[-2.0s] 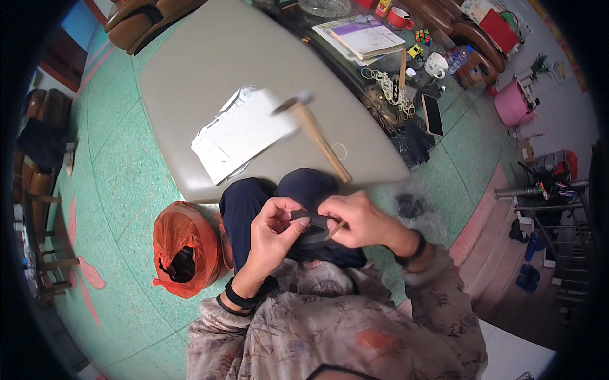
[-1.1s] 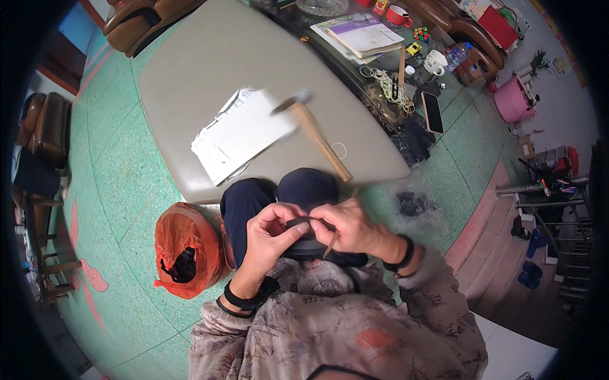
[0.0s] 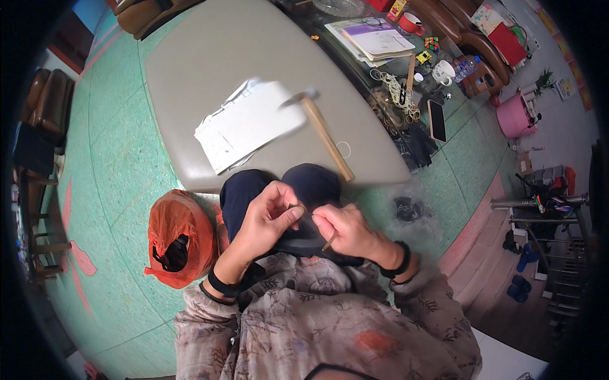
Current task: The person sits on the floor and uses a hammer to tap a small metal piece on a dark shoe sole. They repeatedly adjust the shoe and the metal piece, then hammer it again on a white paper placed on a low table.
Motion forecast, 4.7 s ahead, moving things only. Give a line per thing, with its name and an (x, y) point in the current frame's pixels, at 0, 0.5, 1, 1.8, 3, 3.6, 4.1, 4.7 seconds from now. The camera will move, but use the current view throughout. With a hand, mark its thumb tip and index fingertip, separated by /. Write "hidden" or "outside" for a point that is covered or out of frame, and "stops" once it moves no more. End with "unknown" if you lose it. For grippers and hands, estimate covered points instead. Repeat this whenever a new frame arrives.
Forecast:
black V-shaped shoe piece: (304, 220) (320, 214) (323, 220) (312, 197) (315, 199) (308, 201) (298, 197) (309, 201)
thin wooden stick: (330, 240) (333, 210) (335, 181) hidden hidden (324, 182) (332, 200) (341, 220)
left hand: (300, 211)/(299, 208) (300, 218)/(301, 217) (311, 209)/(297, 218) (302, 196)/(304, 195) (308, 208)/(304, 208) (303, 206)/(297, 209) (306, 205)/(308, 204) (301, 203)/(297, 208)
right hand: (314, 221)/(318, 217) (321, 199)/(325, 202) (310, 198)/(318, 206) (322, 204)/(326, 204) (316, 197)/(322, 199) (309, 199)/(319, 199) (304, 193)/(309, 192) (321, 212)/(320, 218)

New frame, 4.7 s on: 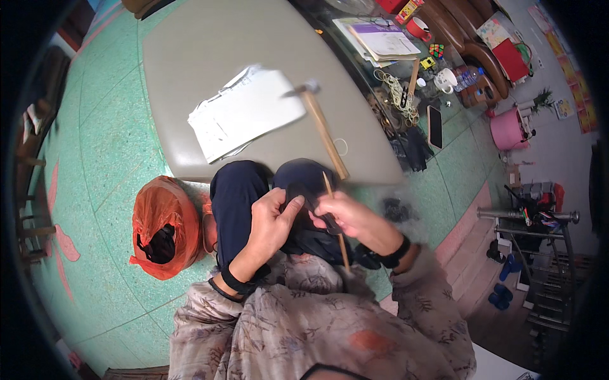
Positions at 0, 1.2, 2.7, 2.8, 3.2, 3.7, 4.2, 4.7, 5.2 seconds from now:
black V-shaped shoe piece: (304, 198) (296, 189) (281, 190) (280, 190) (280, 187) (285, 186) (310, 195) (315, 201) (315, 196)
thin wooden stick: (336, 219) (326, 194) (341, 216) (341, 215) (340, 209) (343, 209) stops
left hand: (297, 199)/(292, 204) (296, 198)/(297, 204) (295, 197)/(297, 202) (296, 198)/(297, 203) (296, 195)/(298, 201) (290, 185)/(291, 189) (300, 205)/(310, 208) (309, 216)/(312, 208) (306, 204)/(301, 204)
right hand: (316, 209)/(315, 216) (306, 207)/(310, 208) (312, 215)/(314, 210) (312, 215)/(314, 210) (314, 212)/(313, 210) (306, 212)/(319, 222) (317, 198)/(332, 204) (322, 196)/(332, 208) (314, 202)/(334, 208)

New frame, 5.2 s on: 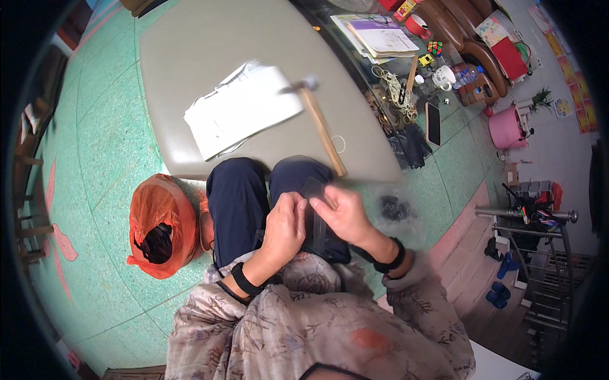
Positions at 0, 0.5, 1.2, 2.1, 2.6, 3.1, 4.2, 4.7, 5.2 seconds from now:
black V-shaped shoe piece: (313, 194) (325, 196) (332, 193) (314, 172) (295, 146) (263, 114) (262, 111) (261, 112) (261, 107)
thin wooden stick: (345, 206) (344, 206) (349, 210) hidden hidden (376, 167) (349, 149) hidden hidden
wooden-handled hammer: (320, 124) (320, 124) (320, 124) (320, 124) (320, 124) (318, 117) (277, 124) (294, 116) (287, 130)
left hand: (304, 202)/(298, 201) (310, 207)/(307, 208) (314, 205)/(309, 206) (308, 191)/(300, 173) (287, 164)/(284, 153) (249, 111)/(247, 101) (246, 131)/(241, 115) (251, 133)/(242, 110) (241, 135)/(242, 109)
right hand: (312, 200)/(332, 206) (323, 201)/(322, 202) (329, 197)/(335, 193) (318, 204)/(321, 211) (326, 186)/(329, 194) (339, 156)/(343, 152) (299, 145)/(314, 147) (312, 146)/(327, 150) (312, 156)/(328, 155)

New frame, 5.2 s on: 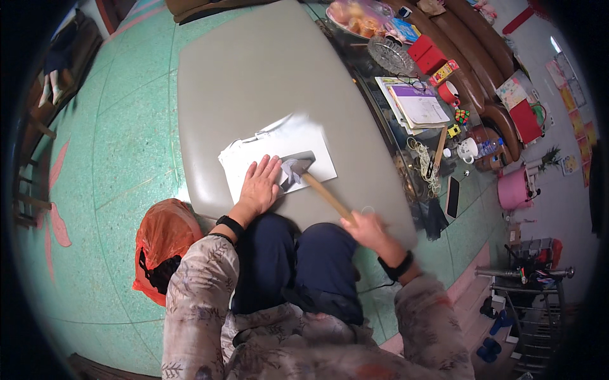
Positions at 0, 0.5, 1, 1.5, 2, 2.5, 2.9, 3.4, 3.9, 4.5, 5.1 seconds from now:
black V-shaped shoe piece: (299, 162) (296, 166) (300, 163) (298, 166) (300, 163) (300, 164) (296, 165) (296, 167) (298, 170) (295, 159) (342, 204)
wooden-handled hammer: (323, 193) (328, 183) (329, 167) (315, 176) (330, 167) (333, 172) (331, 186) (327, 179) (318, 177) (335, 165) (346, 184)
left hand: (274, 186)/(280, 160) (284, 185)/(280, 160) (285, 187)/(280, 159) (286, 186)/(272, 154) (285, 186)/(281, 161) (285, 186)/(281, 161) (284, 185)/(281, 160) (277, 184)/(282, 161) (277, 185)/(277, 157) (275, 162)/(276, 156) (327, 225)/(325, 224)
right hand: (342, 221)/(356, 222) (341, 210)/(352, 215) (336, 201)/(345, 207) (328, 206)/(339, 210) (341, 199)/(351, 205) (345, 204)/(355, 209) (345, 216)/(357, 219) (342, 211)/(354, 214) (333, 204)/(345, 208) (343, 200)/(353, 203) (349, 221)/(346, 231)

